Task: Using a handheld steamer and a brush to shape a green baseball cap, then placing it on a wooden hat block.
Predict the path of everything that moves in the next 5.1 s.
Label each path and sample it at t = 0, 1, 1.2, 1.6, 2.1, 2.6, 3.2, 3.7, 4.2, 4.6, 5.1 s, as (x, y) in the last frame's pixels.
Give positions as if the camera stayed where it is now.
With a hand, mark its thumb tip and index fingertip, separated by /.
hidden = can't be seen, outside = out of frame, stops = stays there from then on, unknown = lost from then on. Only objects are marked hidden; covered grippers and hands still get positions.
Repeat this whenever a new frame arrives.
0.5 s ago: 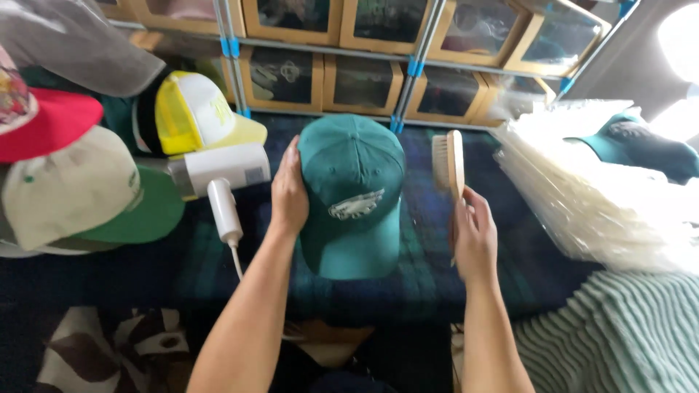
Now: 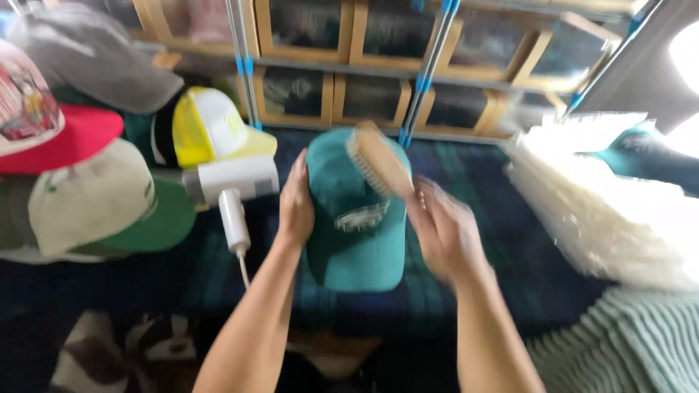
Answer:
green baseball cap with eagle logo: (356, 210) (359, 213) (360, 209) (361, 207) (360, 220) (359, 212) (355, 210) (357, 210) (359, 207) (360, 213) (355, 158)
wooden-handled brush: (389, 172) (379, 139) (367, 125) (332, 133) (281, 240) (353, 251) (414, 250) (481, 234) (483, 246) stops
left hand: (298, 170)/(306, 154) (372, 148)/(368, 129) (368, 125)/(357, 133) (317, 139)/(309, 134) (293, 255)/(275, 242) (311, 272)/(335, 264) (317, 274)/(330, 274) (313, 273)/(299, 267) (303, 185)/(290, 183) (309, 186)/(301, 191) (311, 132)/(303, 146)
right hand: (416, 196)/(410, 193) (402, 190)/(406, 169) (416, 183)/(418, 166) (414, 177)/(413, 162) (340, 300)/(337, 266) (384, 272)/(382, 263) (431, 272)/(432, 267) (483, 253)/(481, 237) (418, 188)/(417, 185) (419, 193)/(393, 200) (402, 144)/(396, 146)

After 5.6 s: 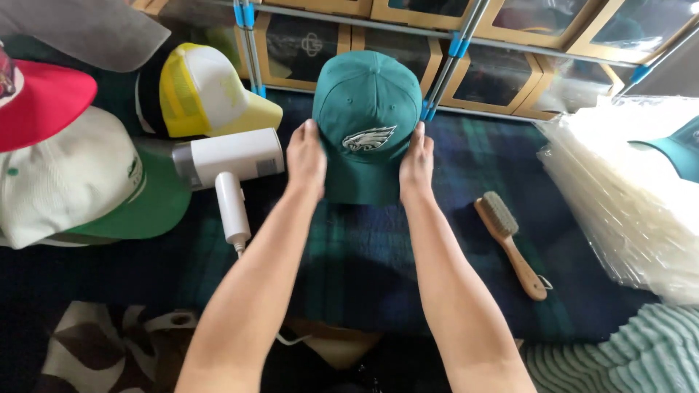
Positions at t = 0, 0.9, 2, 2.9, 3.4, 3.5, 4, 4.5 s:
green baseball cap with eagle logo: (367, 129) (368, 250) (364, 258) (386, 241) (376, 266) (375, 264) (383, 254) (365, 265)
left hand: (308, 120)/(310, 125) (314, 242)/(308, 228) (323, 191)/(329, 195) (302, 182)/(308, 180) (367, 192)/(377, 179) (380, 190)/(386, 179) (371, 194)/(378, 175) (343, 195)/(366, 167)
right hand: (418, 136)/(416, 132) (432, 241)/(431, 232) (397, 232)/(392, 200) (458, 221)/(435, 217) (434, 232)/(429, 220) (431, 233)/(428, 220) (424, 191)/(424, 201) (414, 189)/(386, 196)

